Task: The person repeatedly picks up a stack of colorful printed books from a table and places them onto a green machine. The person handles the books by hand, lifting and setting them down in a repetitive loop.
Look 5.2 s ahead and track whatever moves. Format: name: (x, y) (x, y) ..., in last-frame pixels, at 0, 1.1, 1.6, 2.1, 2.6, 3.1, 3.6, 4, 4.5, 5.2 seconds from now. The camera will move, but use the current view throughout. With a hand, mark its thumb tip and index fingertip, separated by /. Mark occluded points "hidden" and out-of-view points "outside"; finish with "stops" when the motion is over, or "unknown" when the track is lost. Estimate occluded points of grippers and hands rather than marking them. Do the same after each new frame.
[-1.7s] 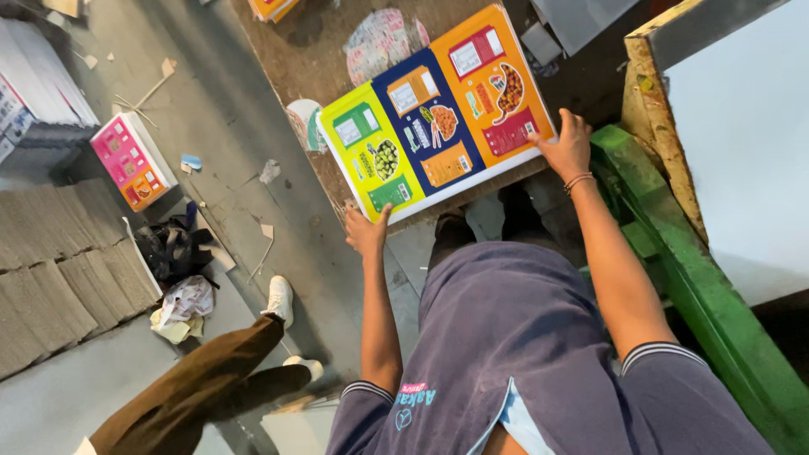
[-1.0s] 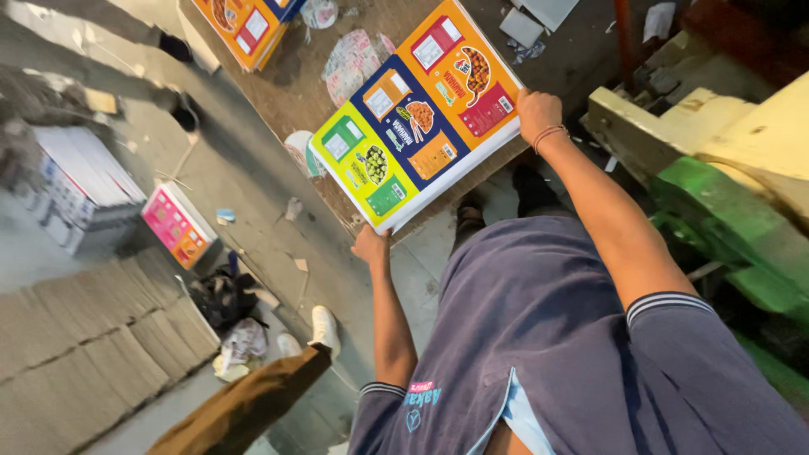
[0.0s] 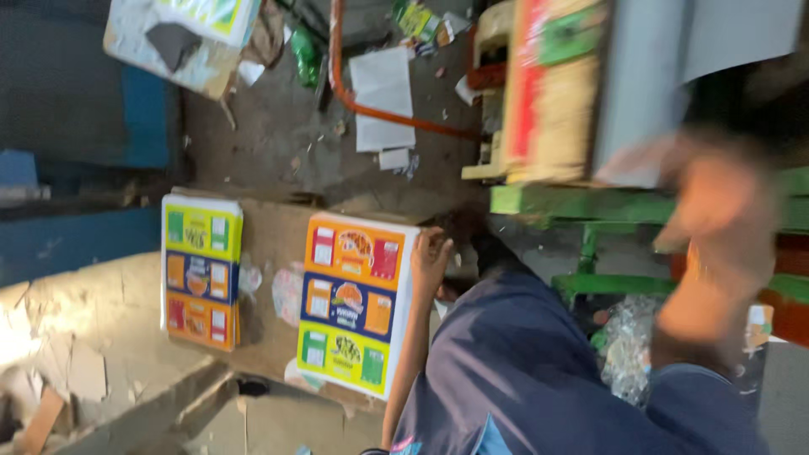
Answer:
colorful printed sheet: (740, 32) (285, 267) (353, 287) (362, 288) (349, 313) (349, 313) (349, 313) hidden hidden hidden
colorful printed sheet: hidden hidden hidden hidden (685, 45) (427, 112) (366, 233) (379, 264) (365, 289) (339, 317)
colorful printed sheet: hidden hidden hidden hidden hidden (557, 55) hidden hidden hidden (612, 46)
left hand: (451, 241)/(439, 230) (402, 335)/(367, 349) (345, 385)/(341, 370) (356, 365)/(350, 366) (371, 302)/(346, 301) (429, 305)/(376, 291) (384, 350)/(358, 351) (355, 379)/(332, 385) (395, 338)/(366, 351) (424, 289)/(406, 272)
right hand: (615, 233)/(650, 143) (395, 361)/(364, 309) (407, 347)/(396, 330) (436, 297)/(427, 270) (626, 47)/(738, 7) (435, 258)/(450, 208) (378, 378)/(352, 328) (402, 366)/(382, 344) (448, 310)/(437, 283) (593, 58)/(647, 41)

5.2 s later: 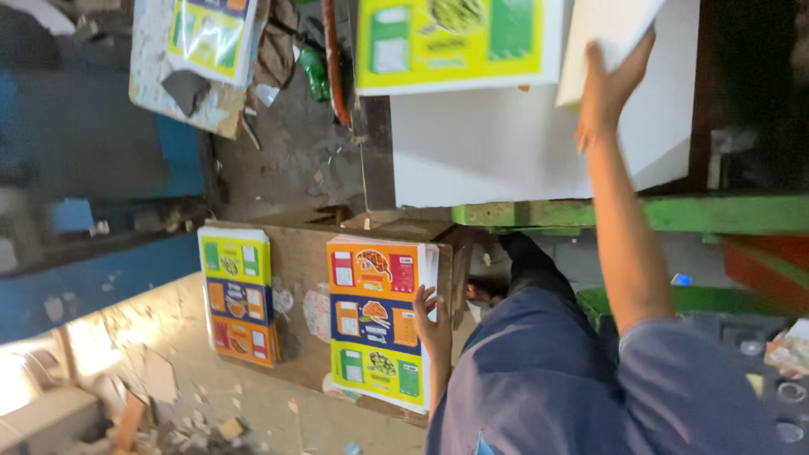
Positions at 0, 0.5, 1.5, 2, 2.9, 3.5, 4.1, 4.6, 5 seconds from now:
colorful printed sheet: (609, 32) (365, 258) (376, 311) (376, 318) hidden hidden hidden hidden hidden
colorful printed sheet: (458, 38) (458, 38) hidden hidden (376, 319) stops
colorful printed sheet: hidden hidden hidden hidden (560, 65) hidden hidden hidden (369, 209)
left hand: (441, 299)/(423, 284) (388, 350)/(380, 340) (385, 383)/(375, 394) (436, 291)/(422, 284) (346, 389)/(330, 396) (408, 380)/(373, 407) (435, 391)/(412, 391) (433, 287)/(415, 277) (405, 305)/(395, 301)
right hand: (590, 47)/(649, 20) (410, 365)/(391, 319) (431, 394)/(413, 370) (557, 186)/(585, 144) (448, 286)/(430, 253) (434, 261)/(404, 215) (436, 260)/(424, 240) unknown

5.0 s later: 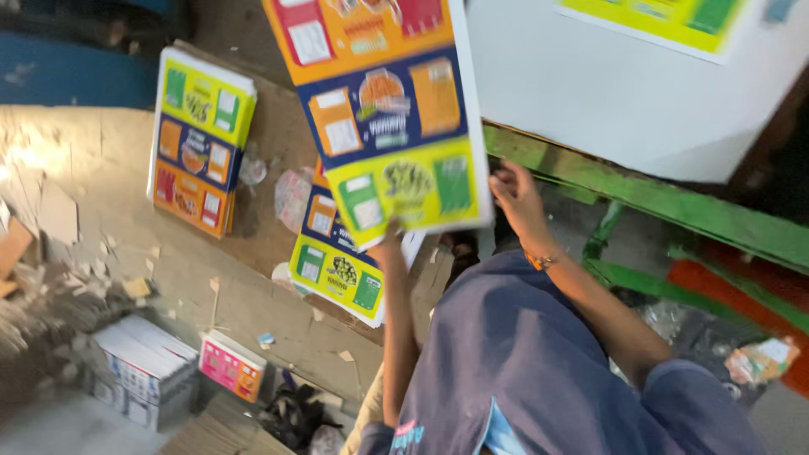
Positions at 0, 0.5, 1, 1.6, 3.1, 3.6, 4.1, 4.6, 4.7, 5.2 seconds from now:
colorful printed sheet: (386, 104) (368, 218) (389, 232) (370, 226) (304, 267) hidden hidden hidden hidden hidden
colorful printed sheet: (657, 19) hidden hidden hidden (361, 185) (379, 213) (364, 227) stops
colorful printed sheet: hidden hidden hidden hidden hidden hidden outside outside outside (354, 192)
left hand: (396, 220)/(385, 213) (311, 281)/(298, 281) (331, 287)/(314, 291) (352, 172)/(322, 156) (356, 282)/(350, 274) (350, 295)/(347, 291) (400, 237)/(392, 231) (405, 247)/(397, 238) (413, 255)/(396, 242) (409, 268)/(398, 256)
right hand: (496, 175)/(502, 159) (440, 184)/(439, 188) (451, 233)/(467, 229) (409, 203)/(418, 208) (421, 250)/(420, 228) (480, 212)/(489, 200) (704, 211)/(784, 164) (762, 61)/outside (667, 129)/(741, 113) (417, 316)/(415, 258)

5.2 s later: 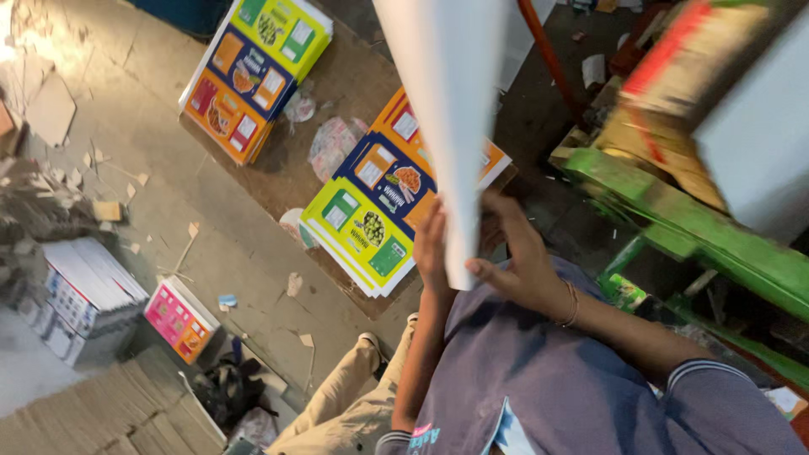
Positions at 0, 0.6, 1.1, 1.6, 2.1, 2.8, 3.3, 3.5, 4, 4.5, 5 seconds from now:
colorful printed sheet: (449, 114) (398, 188) (399, 188) (399, 188) (399, 188) (399, 188) hidden hidden hidden hidden hidden
colorful printed sheet: hidden hidden hidden outside (740, 94) (405, 168) (401, 182) (395, 186) (405, 193) hidden hidden
colorful printed sheet: hidden hidden hidden outside outside hidden hidden hidden (791, 107) (417, 169) (403, 203)
left hand: (448, 228)/(441, 213) (385, 258)/(378, 246) (360, 267)/(332, 268) (453, 219)/(439, 196) (491, 235)/(474, 199) (377, 257)/(371, 250) (367, 259)/(362, 259) (376, 246)/(351, 249) (485, 226)/(480, 206) (361, 232)/(339, 216) (350, 247)/(321, 244)
right hand: (468, 254)/(484, 196) (454, 242)/(451, 231) (486, 231)/(490, 206) outside (615, 168)/(658, 150) (437, 261)/(434, 243) (440, 249)/(439, 236) (458, 259)/(461, 227) (765, 44)/(802, 53) (532, 188)/(541, 188) (482, 183)/(500, 131)

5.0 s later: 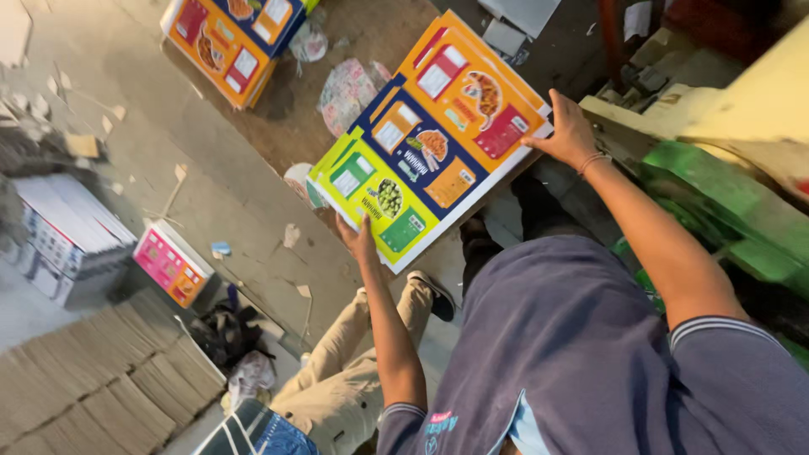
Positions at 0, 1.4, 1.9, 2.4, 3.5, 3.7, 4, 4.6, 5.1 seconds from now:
colorful printed sheet: (427, 158) (404, 147) (404, 147) (404, 147) hidden hidden hidden hidden hidden
colorful printed sheet: hidden outside (753, 110) (560, 110) (408, 154) (410, 143) stops
colorful printed sheet: hidden hidden outside outside outside outside (765, 100) (420, 224) (459, 152)
left hand: (364, 204)/(331, 199) (447, 182)/(416, 157) (534, 207)/(536, 172) (407, 231)/(414, 220) (391, 220)/(365, 222) (444, 180)/(426, 168) (541, 193)/(530, 156) (373, 271)/(322, 294) (363, 215)/(362, 214)
right hand: (518, 140)/(548, 79) outside (600, 194)/(614, 172) (482, 210)/(484, 191) outside outside (627, 138)/(642, 125) (440, 224)/(437, 194) (458, 176)/(468, 130)

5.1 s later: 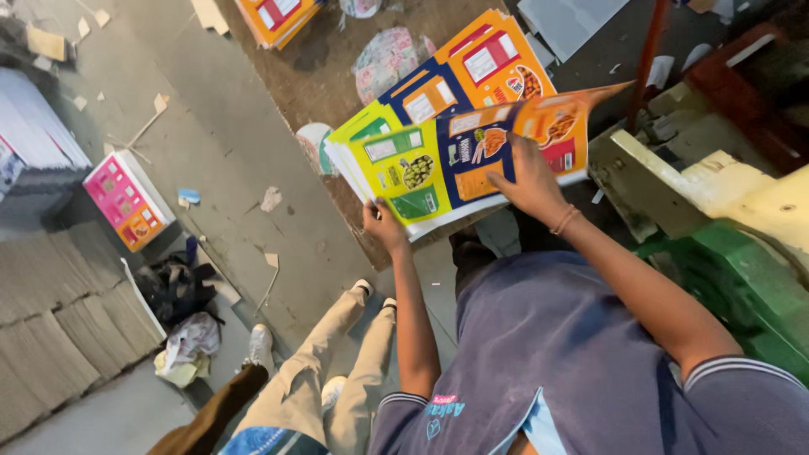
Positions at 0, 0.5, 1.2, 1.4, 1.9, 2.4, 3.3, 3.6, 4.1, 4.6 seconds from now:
colorful printed sheet: (474, 152) (410, 133) (343, 130) (343, 130) (343, 130) hidden hidden hidden hidden hidden
colorful printed sheet: hidden hidden hidden (785, 168) (498, 76) (436, 112) (409, 113) stops
colorful printed sheet: hidden hidden outside outside outside outside outside outside (647, 139) (475, 135)
left hand: (375, 190)/(373, 189) (374, 193)/(363, 192) (444, 143)/(432, 130) (543, 173)/(549, 137) (411, 190)/(411, 183) (367, 190)/(377, 193) (541, 191)/(552, 171) (583, 193)/(593, 170) (493, 201)/(485, 175) (387, 218)/(405, 203)
right hand: (487, 173)/(510, 129) (517, 193)/(534, 174) unknown

